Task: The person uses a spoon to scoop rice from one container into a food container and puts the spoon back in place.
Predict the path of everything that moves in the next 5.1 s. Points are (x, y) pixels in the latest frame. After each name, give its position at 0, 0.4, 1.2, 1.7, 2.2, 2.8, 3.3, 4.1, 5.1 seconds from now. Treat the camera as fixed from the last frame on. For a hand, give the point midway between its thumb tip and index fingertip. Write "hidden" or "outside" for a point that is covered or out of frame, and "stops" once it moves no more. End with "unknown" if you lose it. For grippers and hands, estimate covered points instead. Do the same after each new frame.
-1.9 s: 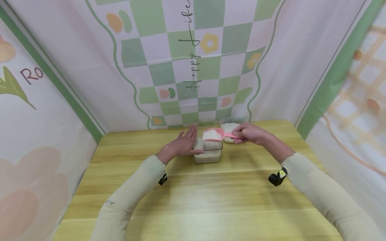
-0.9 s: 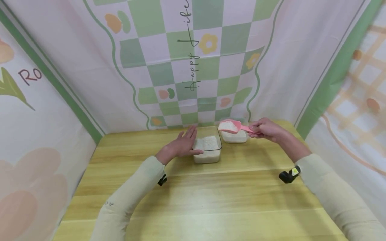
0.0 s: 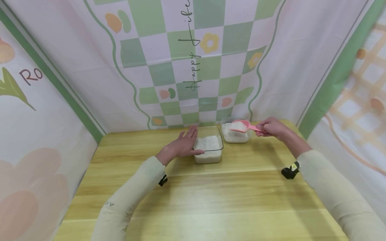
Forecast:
pink plastic scoop: (244, 126) (246, 127) (249, 127) (250, 127) (249, 126) (244, 123) (231, 127) (212, 141) (207, 143)
right hand: (265, 128) (267, 129) (269, 128) (270, 128) (268, 127) (263, 125) (252, 128) (233, 137) (227, 143)

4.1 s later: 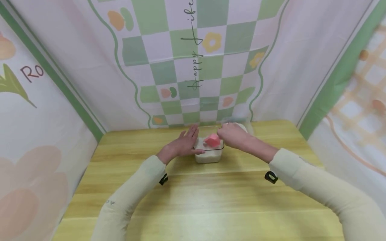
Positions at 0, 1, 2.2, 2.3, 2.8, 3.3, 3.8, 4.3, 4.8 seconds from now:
pink plastic scoop: (213, 140) (208, 142) (221, 134) (224, 133) (235, 127) (245, 122) (252, 123) (256, 125) (257, 124)
right hand: (234, 137) (228, 143) (244, 136) (246, 135) (256, 131) (266, 125) (273, 126) (276, 127) (277, 126)

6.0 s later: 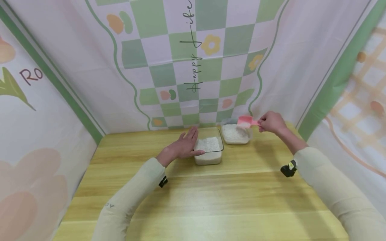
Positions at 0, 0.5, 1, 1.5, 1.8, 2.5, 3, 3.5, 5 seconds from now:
pink plastic scoop: (248, 122) (245, 121) (239, 120) (224, 127) (217, 133) (208, 141) (206, 145) (208, 143) (220, 135)
right hand: (267, 123) (264, 124) (258, 122) (243, 128) (237, 134) (223, 139) (223, 143) (228, 143) (243, 137)

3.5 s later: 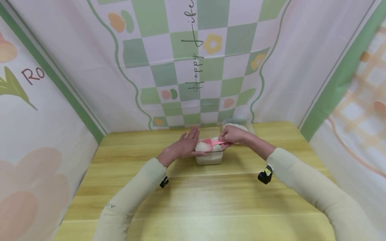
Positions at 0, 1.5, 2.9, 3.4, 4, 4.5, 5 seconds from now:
pink plastic scoop: (209, 143) (221, 135) (251, 122) (251, 122) (253, 122) (256, 123) (256, 125)
right hand: (229, 143) (244, 137) (273, 126) (272, 126) (273, 125) (274, 126) (274, 129)

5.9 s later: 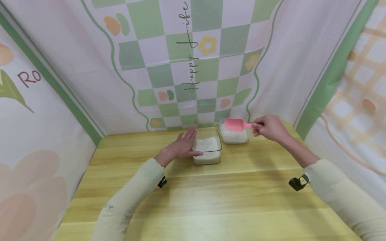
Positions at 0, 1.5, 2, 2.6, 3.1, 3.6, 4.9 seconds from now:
pink plastic scoop: (238, 125) (209, 145) (204, 145) (208, 143) (210, 141) (213, 138) (245, 126)
right hand: (259, 127) (224, 141) (220, 144) (225, 143) (230, 141) (235, 139) (265, 130)

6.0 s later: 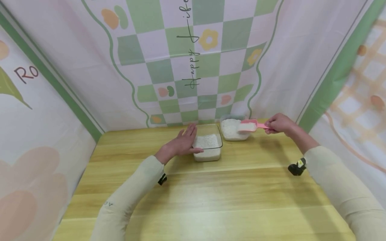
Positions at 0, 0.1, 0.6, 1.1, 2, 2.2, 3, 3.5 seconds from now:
pink plastic scoop: (252, 125) (251, 125) (246, 124) (242, 120) (241, 114) (239, 115) (211, 134) (203, 137)
right hand: (274, 126) (273, 126) (266, 125) (262, 120) (261, 117) (259, 117) (231, 131) (220, 135)

